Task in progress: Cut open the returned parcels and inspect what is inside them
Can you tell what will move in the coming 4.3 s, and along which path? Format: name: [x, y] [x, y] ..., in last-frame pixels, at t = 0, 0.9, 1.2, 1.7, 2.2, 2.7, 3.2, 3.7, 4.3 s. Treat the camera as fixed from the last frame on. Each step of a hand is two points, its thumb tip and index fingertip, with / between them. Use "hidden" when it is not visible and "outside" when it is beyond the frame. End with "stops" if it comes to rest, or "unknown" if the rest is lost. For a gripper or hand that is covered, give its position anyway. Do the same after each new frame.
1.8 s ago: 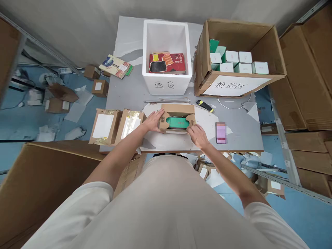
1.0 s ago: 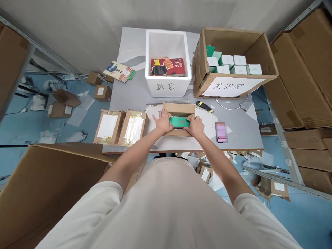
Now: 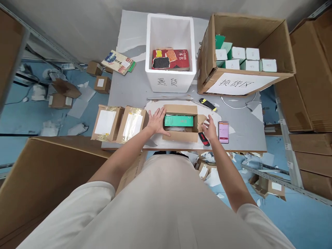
brown cardboard parcel: [181, 123] [181, 123] [181, 122] [180, 121] [178, 109] [182, 102] stops
green and white product box: [179, 121] [176, 120] [178, 121] [175, 121] [201, 110] [182, 134] [182, 133] [181, 133] [179, 132]
right hand: [204, 126]/[209, 116] [189, 122]/[186, 119] [193, 128]/[190, 119] [180, 129]/[182, 117] [209, 125]/[213, 108] [185, 140]/[180, 132] [181, 139]/[179, 131] [184, 139]/[179, 132] [184, 138]/[178, 130]

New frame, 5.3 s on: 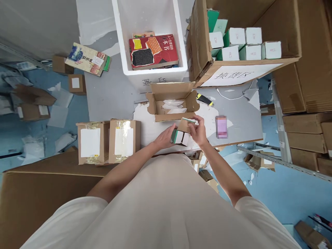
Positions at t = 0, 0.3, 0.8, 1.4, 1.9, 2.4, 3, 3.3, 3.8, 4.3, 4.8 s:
green and white product box: [181, 136] [180, 137] [180, 135] [177, 137] [176, 141] [175, 141] [172, 141] [169, 127] stops
pale green bottle: hidden hidden hidden [177, 136] [178, 137] [176, 136] [188, 150] [196, 143] [190, 130] [189, 125] [190, 127]
left hand: [178, 144]/[178, 125] [180, 150]/[181, 125] [182, 143]/[180, 122] [174, 139]/[172, 125] [176, 145]/[171, 131] [178, 144]/[171, 131] [178, 145]/[170, 131] [179, 155]/[159, 130] [173, 157]/[178, 140] [181, 156]/[170, 133] [168, 152]/[177, 138]
right hand: [189, 126]/[186, 117] [188, 135]/[187, 127] [182, 135]/[185, 132] [187, 132]/[185, 128] [180, 141]/[180, 137] [179, 141]/[176, 134] [201, 155]/[200, 149] [214, 144]/[219, 131] [227, 122]/[213, 102] [213, 111]/[208, 96] [219, 114]/[208, 95]

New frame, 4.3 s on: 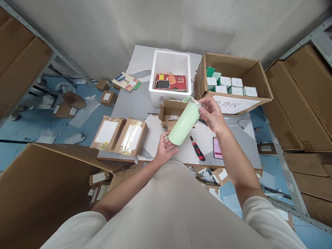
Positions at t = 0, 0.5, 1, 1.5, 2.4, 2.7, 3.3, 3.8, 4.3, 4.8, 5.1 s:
green and white product box: [172, 126] [172, 126] [172, 126] [172, 126] [170, 137] [172, 138] [172, 138] [173, 138] [175, 139] [174, 139] [177, 141]
pale green bottle: [185, 122] [185, 123] [186, 122] [184, 125] [180, 134] [176, 136] [174, 140] hidden hidden hidden hidden
left hand: [176, 147]/[171, 132] [167, 140]/[175, 136] [173, 144]/[172, 135] [162, 138]/[176, 137] [175, 148]/[170, 136] [175, 148]/[171, 138] [174, 148]/[168, 136] [176, 148]/[172, 139] [177, 149]/[171, 135] [177, 148]/[171, 135] [172, 148]/[173, 136]
right hand: [199, 108]/[199, 103] [201, 108]/[198, 102] [208, 107]/[200, 102] [200, 116]/[196, 106] [184, 132]/[190, 124] [174, 136]/[180, 127] [169, 143]/[176, 135] [184, 139]/[180, 137] [178, 143]/[174, 136] [177, 148]/[172, 138] [177, 150]/[174, 141]

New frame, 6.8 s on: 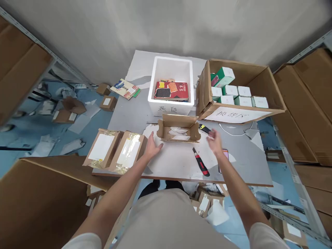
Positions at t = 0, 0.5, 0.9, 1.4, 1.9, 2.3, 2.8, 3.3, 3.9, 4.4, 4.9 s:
brown cardboard parcel: [178, 129] [183, 150] [218, 182] outside hidden hidden hidden hidden hidden hidden hidden
taped cardboard parcel with white label: [128, 153] [128, 153] [128, 153] [128, 153] [128, 153] [128, 153] [128, 153] [128, 153] [128, 153] [130, 154] [162, 155]
white paper slip: hidden hidden [177, 147] [177, 147] [177, 147] [177, 145] [213, 218] hidden hidden hidden hidden
left hand: [162, 143]/[156, 132] [165, 164]/[162, 149] [191, 194]/[189, 172] [226, 242]/[229, 221] unknown
right hand: [208, 133]/[212, 126] [186, 167]/[192, 158] [212, 214]/[229, 204] outside [217, 201]/[217, 193] [177, 151]/[183, 141] [214, 225]/[211, 223] [219, 195]/[222, 190] [213, 166]/[218, 161] [148, 140]/[149, 135] [177, 161]/[180, 159]

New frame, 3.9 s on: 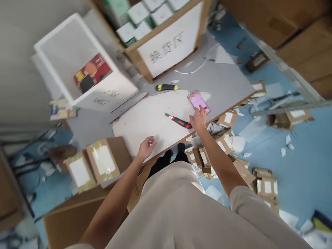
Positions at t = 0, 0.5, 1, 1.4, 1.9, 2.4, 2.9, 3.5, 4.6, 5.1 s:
taped cardboard parcel with white label: [107, 160] [106, 159] [134, 140] [142, 134] [143, 130] [144, 132] [145, 132] [144, 134] [145, 132] [142, 132]
left hand: [158, 142]/[155, 138] [107, 179]/[112, 176] unknown
right hand: [190, 116]/[193, 108] [108, 139]/[108, 133] [147, 137]/[151, 133] [159, 135]/[164, 129] [158, 133]/[159, 125] [157, 123]/[159, 125] [163, 137]/[160, 128] [157, 121]/[160, 126] [158, 122]/[160, 126] [158, 132]/[160, 130]

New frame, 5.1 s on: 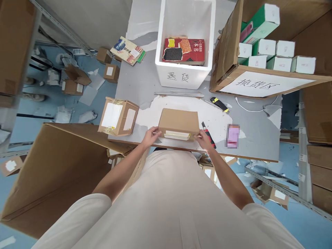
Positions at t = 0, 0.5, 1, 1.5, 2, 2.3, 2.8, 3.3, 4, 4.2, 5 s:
red and black utility knife: [209, 135] [209, 135] [214, 129] [171, 125] [163, 123] [165, 123] [167, 121] [175, 124] [219, 133] [220, 136] [207, 134]
left hand: [162, 132]/[162, 128] [163, 124]/[161, 121] [170, 136]/[168, 128] [168, 131]/[171, 126] [169, 129]/[172, 125] [169, 129]/[172, 125] [169, 128]/[172, 124] [166, 128]/[172, 125] [168, 128]/[172, 124] [168, 130]/[172, 126] [172, 134]/[173, 109]
right hand: [193, 135]/[192, 133] [199, 125]/[195, 126] [212, 133]/[214, 124] [183, 124]/[170, 118] [181, 120]/[167, 117] [184, 122]/[168, 117] [184, 121]/[170, 116] [188, 126]/[176, 120] [234, 141]/[220, 130] [225, 143]/[226, 131] [205, 139]/[209, 128]

